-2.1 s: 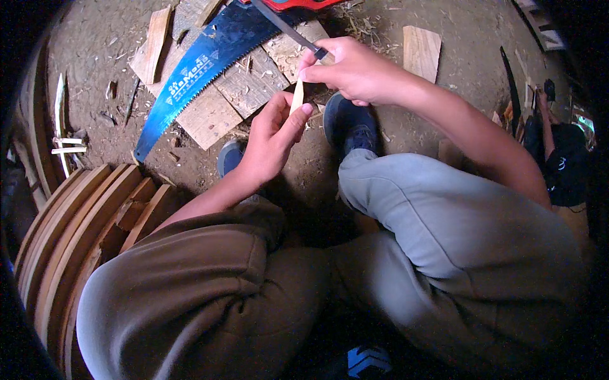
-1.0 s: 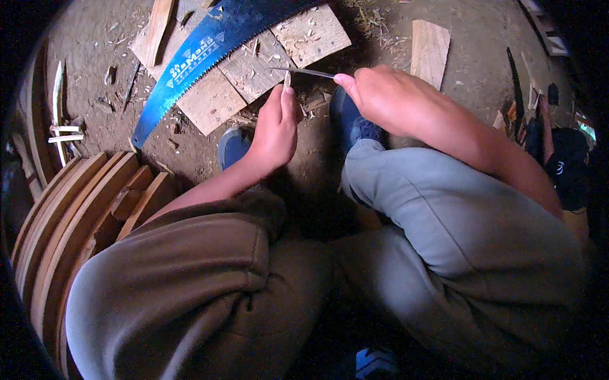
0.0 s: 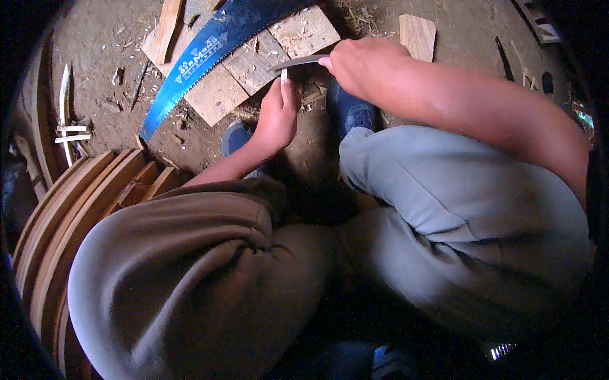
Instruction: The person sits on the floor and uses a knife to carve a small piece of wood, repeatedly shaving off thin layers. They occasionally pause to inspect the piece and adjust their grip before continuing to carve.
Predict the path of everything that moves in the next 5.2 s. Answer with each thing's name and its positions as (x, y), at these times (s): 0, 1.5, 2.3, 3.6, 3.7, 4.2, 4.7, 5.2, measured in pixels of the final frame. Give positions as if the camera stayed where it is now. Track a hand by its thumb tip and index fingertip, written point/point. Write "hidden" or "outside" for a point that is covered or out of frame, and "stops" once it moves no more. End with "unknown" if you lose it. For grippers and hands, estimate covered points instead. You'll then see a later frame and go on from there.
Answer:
small pale wood piece: (285, 76) (287, 72) (290, 70) (292, 70) (290, 71) (289, 70) (296, 80) (301, 73)
curved carving knife: (312, 59) (318, 57) (321, 54) (324, 55) (323, 55) (320, 56) (318, 51) (333, 16)
left hand: (286, 79)/(291, 93) (294, 75)/(298, 92) (298, 75)/(302, 90) (291, 73)/(312, 83) (294, 77)/(307, 91) (291, 75)/(302, 91) (299, 84)/(304, 94) (301, 83)/(312, 89)
right hand: (338, 64)/(350, 68) (334, 57)/(373, 69) (335, 51)/(374, 62) (332, 54)/(379, 63) (331, 54)/(377, 63) (327, 59)/(376, 67) (328, 53)/(378, 50) (337, 35)/(379, 45)

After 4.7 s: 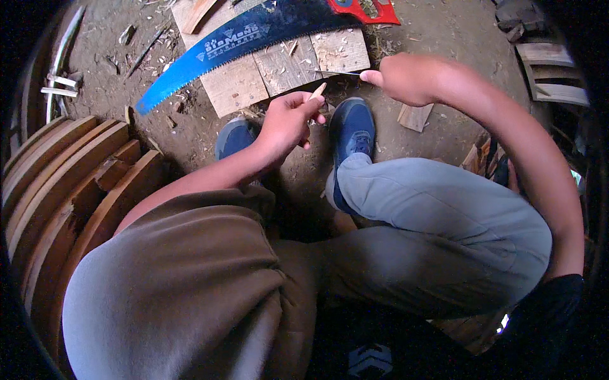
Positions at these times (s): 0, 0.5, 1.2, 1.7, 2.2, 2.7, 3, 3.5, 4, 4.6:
small pale wood piece: (317, 93) (329, 89) (310, 83) (311, 90) (308, 88) (312, 88) (314, 86) (312, 87) (320, 87) (337, 94)
curved carving knife: (350, 73) (377, 47) (371, 49) (345, 86) (339, 83) (352, 86) (352, 83) (354, 87) (354, 78) (354, 51)
left hand: (320, 98)/(320, 109) (328, 99)/(333, 107) (313, 90)/(316, 107) (313, 90)/(321, 112) (312, 87)/(316, 109) (317, 89)/(323, 109) (320, 87)/(326, 109) (319, 88)/(324, 107) (324, 92)/(327, 113) (337, 100)/(338, 119)
right hand: (360, 79)/(402, 89) (377, 66)/(406, 85) (392, 69)/(396, 78) (366, 95)/(378, 105) (356, 95)/(370, 100) (371, 96)/(384, 102) (366, 95)/(379, 100) (372, 100)/(385, 106) (366, 89)/(382, 94) (347, 85)/(348, 91)

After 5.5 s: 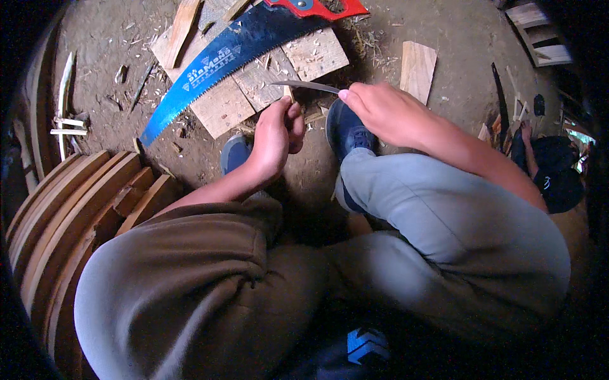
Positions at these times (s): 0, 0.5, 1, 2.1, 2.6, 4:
left hand: (284, 98)/(292, 116) (290, 94)/(297, 112) (293, 94)/(298, 110) (291, 92)/(297, 107) (298, 89)/(302, 104) (301, 92)/(308, 105)
right hand: (345, 91)/(363, 103) (352, 99)/(373, 111) (347, 99)/(367, 110) (348, 100)/(366, 105) (353, 95)/(372, 105) (350, 93)/(373, 99)

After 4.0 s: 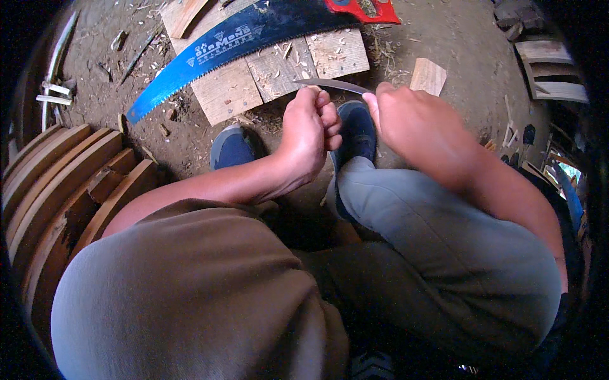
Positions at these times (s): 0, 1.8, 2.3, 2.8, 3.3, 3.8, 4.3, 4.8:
small pale wood piece: (315, 88) (322, 83) (309, 82) (312, 88) (304, 83) (314, 77) stops
curved carving knife: (350, 87) (359, 90) (341, 81) (346, 84) (344, 81) (347, 75) (349, 80) (356, 83)
right hand: (372, 100)/(391, 111) (378, 92)/(393, 113) (364, 87)/(386, 107) (372, 91)/(395, 108) (371, 84)/(391, 104) (369, 83)/(393, 100) (374, 89)/(398, 103) (377, 85)/(402, 104)

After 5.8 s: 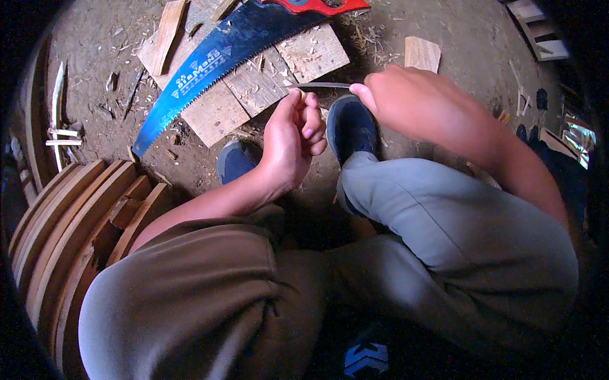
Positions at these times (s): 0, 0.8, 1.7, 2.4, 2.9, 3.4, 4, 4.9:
small pale wood piece: (295, 91) (291, 95) (297, 91) (307, 88) (286, 95) (284, 100) (297, 97) (298, 98)
curved carving knife: (336, 85) (332, 87) (338, 87) (341, 80) (329, 76) (325, 91) (335, 91) (337, 93)
left hand: (299, 91)/(314, 102) (292, 97)/(303, 117) (304, 92)/(311, 113) (308, 92)/(316, 110) (302, 99)/(302, 125) (295, 104)/(305, 125) (308, 96)/(318, 124) (311, 100)/(319, 124)
right hand: (360, 91)/(388, 102) (358, 97)/(385, 103) (361, 90)/(393, 103) (358, 87)/(388, 97) (354, 78)/(384, 96) (356, 92)/(382, 102) (367, 100)/(385, 106) (369, 104)/(385, 102)

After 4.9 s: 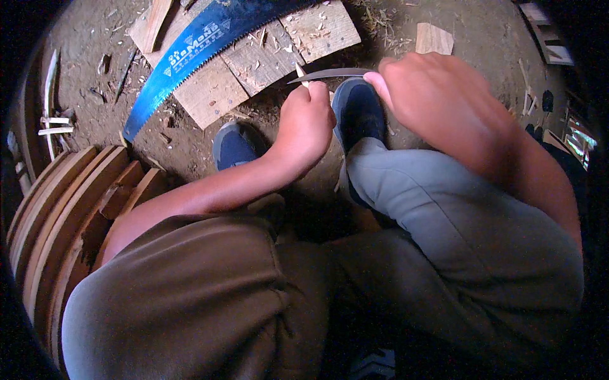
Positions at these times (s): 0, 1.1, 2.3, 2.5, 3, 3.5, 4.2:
small pale wood piece: (303, 77) (306, 77) (303, 75) (304, 78) (308, 73) (303, 78) (274, 90)
curved carving knife: (348, 71) (348, 60) (346, 65) (341, 60) (351, 63) (344, 65) (321, 85)
left hand: (317, 79)/(325, 106) (320, 83)/(328, 107) (321, 78)/(322, 104) (319, 78)/(324, 106) (312, 80)/(319, 107) (314, 80)/(322, 104) (281, 108)/(271, 117)
right hand: (384, 86)/(400, 85) (373, 76)/(395, 75) (370, 76)/(396, 75) (361, 70)/(388, 73) (371, 69)/(398, 71) (368, 76)/(392, 79) (350, 90)/(379, 101)

